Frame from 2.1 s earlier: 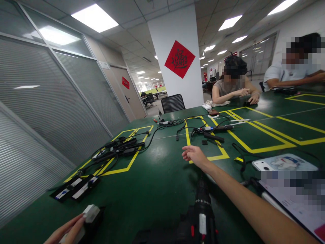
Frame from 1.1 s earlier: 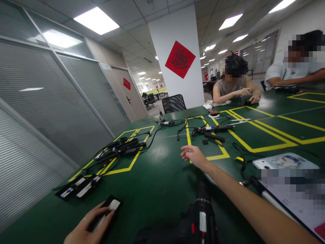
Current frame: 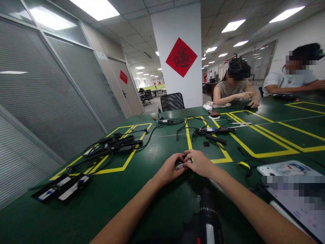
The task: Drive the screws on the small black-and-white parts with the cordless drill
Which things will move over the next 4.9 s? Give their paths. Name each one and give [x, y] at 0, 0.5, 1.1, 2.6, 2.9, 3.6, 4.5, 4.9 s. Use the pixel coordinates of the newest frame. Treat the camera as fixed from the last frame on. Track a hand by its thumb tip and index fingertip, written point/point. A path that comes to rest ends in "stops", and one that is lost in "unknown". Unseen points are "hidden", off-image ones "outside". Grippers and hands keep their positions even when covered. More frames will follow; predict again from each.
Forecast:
black and red cordless drill: [209, 229] [209, 229] [209, 229] [121, 193] [123, 193] hidden [147, 199] [148, 203]
left hand: [186, 169]/[185, 161] [187, 171]/[186, 162] [183, 170]/[180, 152] [139, 201]/[142, 193] [142, 202]/[145, 201] unknown
right hand: [185, 164]/[184, 164] [184, 164]/[184, 159] [185, 164]/[183, 156] [190, 173]/[183, 162] unknown

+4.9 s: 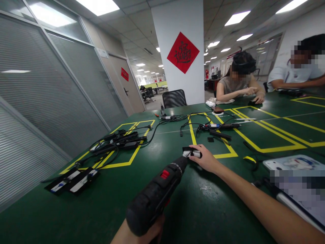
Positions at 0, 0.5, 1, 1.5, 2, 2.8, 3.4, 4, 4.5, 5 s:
black and red cordless drill: [157, 193] [161, 194] [161, 191] [162, 189] [164, 194] [165, 193] [167, 192] [170, 185] [169, 185] [167, 187]
left hand: [162, 210]/[166, 196] [168, 184]/[175, 177] [168, 196]/[171, 179] [168, 199]/[174, 177] [174, 186]/[174, 182] unknown

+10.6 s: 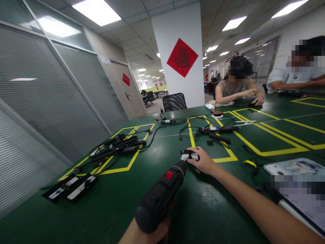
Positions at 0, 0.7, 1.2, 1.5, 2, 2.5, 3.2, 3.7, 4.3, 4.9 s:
left hand: [166, 208]/[172, 198] [163, 209]/[170, 194] [162, 213]/[168, 206] [166, 207]/[173, 195] [166, 209]/[171, 202] [166, 199]/[171, 186] [166, 201]/[172, 188] [170, 196]/[176, 188] [171, 192]/[171, 184] [172, 197]/[174, 188]

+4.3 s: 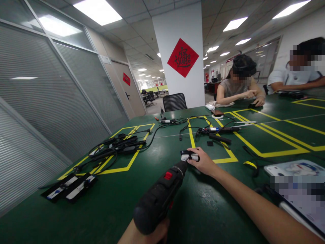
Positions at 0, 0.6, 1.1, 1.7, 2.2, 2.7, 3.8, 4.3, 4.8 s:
left hand: [170, 194]/[171, 185] [172, 198]/[174, 189] [166, 202]/[168, 200] [170, 199]/[176, 187] [170, 195]/[177, 186] [173, 198]/[173, 189] [167, 198]/[173, 187] [168, 196]/[172, 186] [173, 192]/[175, 183]

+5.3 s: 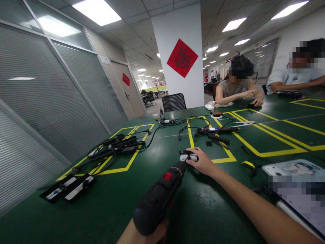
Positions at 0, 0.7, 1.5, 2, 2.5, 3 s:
left hand: [167, 201]/[174, 184] [166, 198]/[170, 185] [167, 197]/[172, 187] [168, 196]/[168, 188] [169, 200]/[171, 190] [168, 194]/[171, 187]

